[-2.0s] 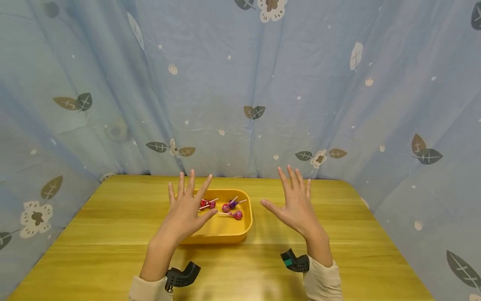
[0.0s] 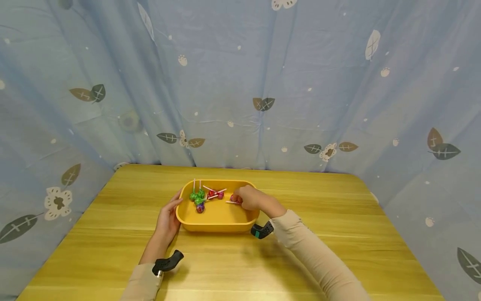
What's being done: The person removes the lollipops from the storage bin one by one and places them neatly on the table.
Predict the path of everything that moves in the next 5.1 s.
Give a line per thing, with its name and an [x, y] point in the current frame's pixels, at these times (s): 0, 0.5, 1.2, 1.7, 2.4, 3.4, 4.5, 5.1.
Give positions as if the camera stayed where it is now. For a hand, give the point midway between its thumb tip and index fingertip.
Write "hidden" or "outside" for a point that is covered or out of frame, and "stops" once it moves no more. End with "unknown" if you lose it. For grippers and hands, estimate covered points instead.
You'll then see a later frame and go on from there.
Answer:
pink lollipop: [238, 203] [237, 203] [237, 202] [246, 200] [266, 197] [275, 203] [274, 206] [271, 206]
right hand: [236, 203] [237, 203] [232, 203] [240, 198] [261, 194] [272, 202] [274, 201] [275, 198]

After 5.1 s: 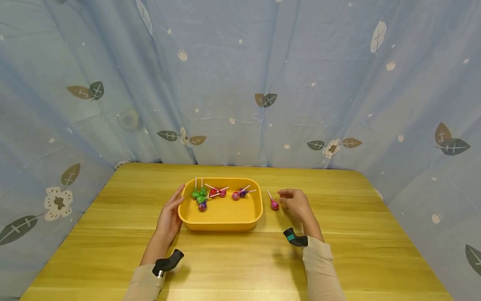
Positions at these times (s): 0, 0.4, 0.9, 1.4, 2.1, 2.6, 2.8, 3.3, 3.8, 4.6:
purple lollipop: [202, 206] [202, 206] [202, 206] [202, 206] [202, 206] [203, 208] [205, 209] [214, 211] [222, 208] [245, 205]
right hand: [278, 196] [276, 189] [250, 186] [215, 190] [201, 200] [198, 206] [199, 207] [206, 206] [215, 203] [238, 200]

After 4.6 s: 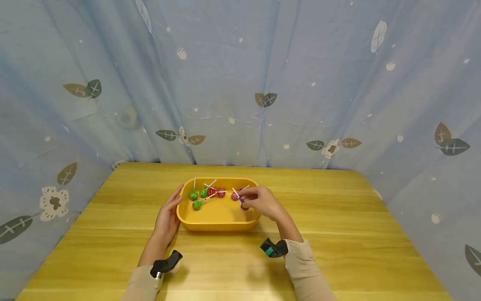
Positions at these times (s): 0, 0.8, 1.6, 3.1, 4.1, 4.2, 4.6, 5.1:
purple lollipop: [244, 205] [268, 194] [279, 194] [281, 203] stops
right hand: [238, 200] [263, 189] [276, 189] [277, 198] [279, 190] [279, 189] [267, 184] [223, 187]

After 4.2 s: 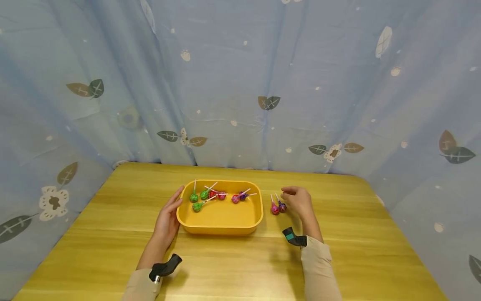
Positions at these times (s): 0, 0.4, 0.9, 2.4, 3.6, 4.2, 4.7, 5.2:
green lollipop: [197, 207] [197, 207] [197, 207] hidden [207, 204] [228, 203] [243, 203] [263, 198]
right hand: [280, 192] [268, 188] [224, 190] [187, 207] [201, 207] [221, 207] [237, 205] [258, 199]

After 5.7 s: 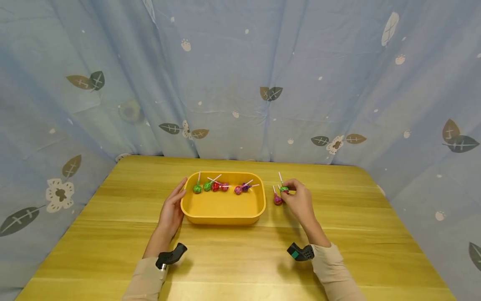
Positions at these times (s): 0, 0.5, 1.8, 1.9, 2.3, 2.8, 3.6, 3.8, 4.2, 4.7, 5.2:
green lollipop: [284, 190] [292, 193] [291, 197] stops
right hand: [280, 190] [290, 193] [290, 198] [290, 198] [292, 196] [286, 188] [250, 186] [243, 185] [226, 181] [207, 181] [197, 181]

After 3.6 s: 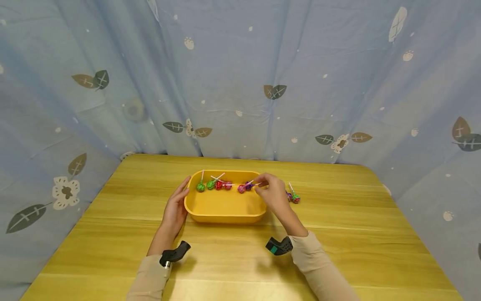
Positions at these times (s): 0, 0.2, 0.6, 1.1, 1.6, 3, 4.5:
green lollipop: [201, 186] [201, 186] [201, 186] [201, 186] [201, 186] [205, 189] [242, 189]
right hand: [253, 185] [247, 184] [229, 179] [210, 179] [200, 180] [198, 185] [237, 187]

